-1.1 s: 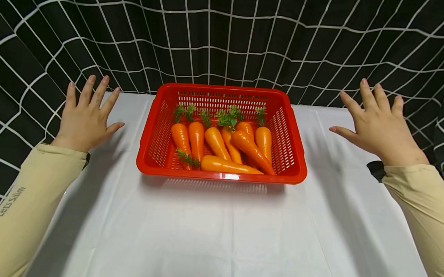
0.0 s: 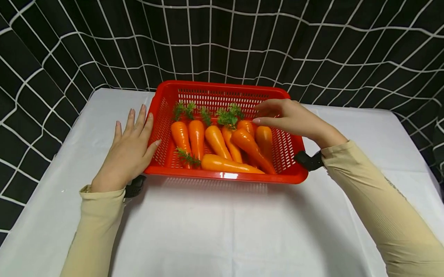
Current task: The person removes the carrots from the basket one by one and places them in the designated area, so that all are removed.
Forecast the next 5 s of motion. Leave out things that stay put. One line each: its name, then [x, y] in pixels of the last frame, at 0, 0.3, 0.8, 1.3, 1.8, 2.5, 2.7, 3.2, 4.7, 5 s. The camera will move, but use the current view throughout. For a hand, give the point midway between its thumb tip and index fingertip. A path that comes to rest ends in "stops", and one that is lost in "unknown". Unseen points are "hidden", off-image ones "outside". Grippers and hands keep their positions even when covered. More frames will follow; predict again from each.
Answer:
red-orange carrot with feathery top: [251, 149] [251, 149] [251, 149] [250, 150] [251, 142] [304, 118] [315, 120] [332, 122] [305, 144] [307, 145]
right hand: [261, 119] [251, 122] [253, 137] [255, 147] [257, 138] [307, 115] [319, 116] [335, 120] [309, 142] [313, 144]

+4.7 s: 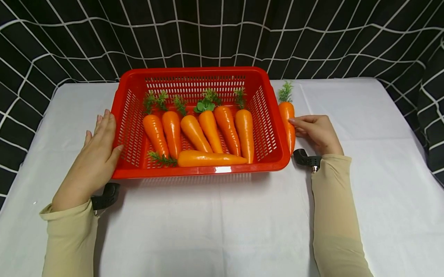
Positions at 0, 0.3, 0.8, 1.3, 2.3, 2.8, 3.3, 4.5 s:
red-orange carrot with feathery top: [289, 125] [290, 126] [287, 126] [287, 127] [266, 121] stops
right hand: [294, 122] [298, 123] [294, 125] [298, 124] [310, 102] [275, 106] [230, 106] [220, 145]

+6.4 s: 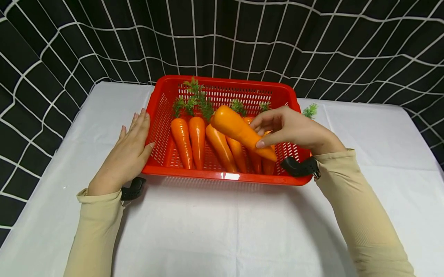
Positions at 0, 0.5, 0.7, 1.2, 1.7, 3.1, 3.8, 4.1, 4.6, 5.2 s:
light orange carrot with feathery top: [241, 132] [286, 122] [300, 120] [337, 113] [349, 112] [325, 142] [323, 143] [324, 143] [325, 143] [319, 141]
right hand: [260, 140] [296, 136] [306, 134] [333, 129] [342, 127] [324, 148] [321, 149] [322, 151] [326, 149] [333, 140]

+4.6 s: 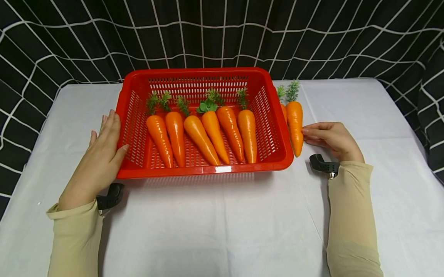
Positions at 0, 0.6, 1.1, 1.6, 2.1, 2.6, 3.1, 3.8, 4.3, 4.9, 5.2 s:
light orange carrot with feathery top: [296, 127] [281, 126] stops
red-orange carrot with bushy top: [231, 132] [231, 132] [231, 132] [231, 132] [231, 132] [231, 132] [228, 131] [216, 132] [211, 131] [211, 122] [215, 123]
light orange carrot with broad leaves: [215, 135] [215, 135] [215, 135] [215, 135] [215, 135] [215, 135] [213, 134] [204, 140] [203, 160] stops
right hand: [306, 131] [312, 122] [306, 102] [259, 91] [225, 85] [236, 103] [236, 120] [222, 128] [217, 126] [221, 113] [223, 114]

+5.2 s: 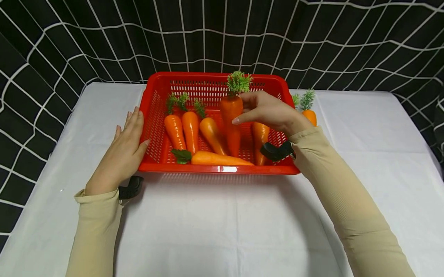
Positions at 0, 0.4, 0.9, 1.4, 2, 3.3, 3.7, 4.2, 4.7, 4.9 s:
red-orange carrot with bushy top: [232, 125] [256, 117] [281, 118] [304, 114] [335, 106] [334, 131] [329, 132] [324, 132] stops
right hand: [239, 117] [261, 109] [286, 111] [307, 108] [342, 98] [337, 123] [330, 127] [328, 130] stops

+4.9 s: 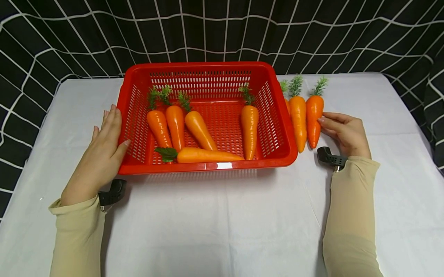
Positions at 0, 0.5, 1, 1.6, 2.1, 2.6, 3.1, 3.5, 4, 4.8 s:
right hand: [320, 119] [317, 120] [319, 119] [325, 116] [330, 103] [315, 95] [296, 101] [276, 98] [228, 109] [215, 139]

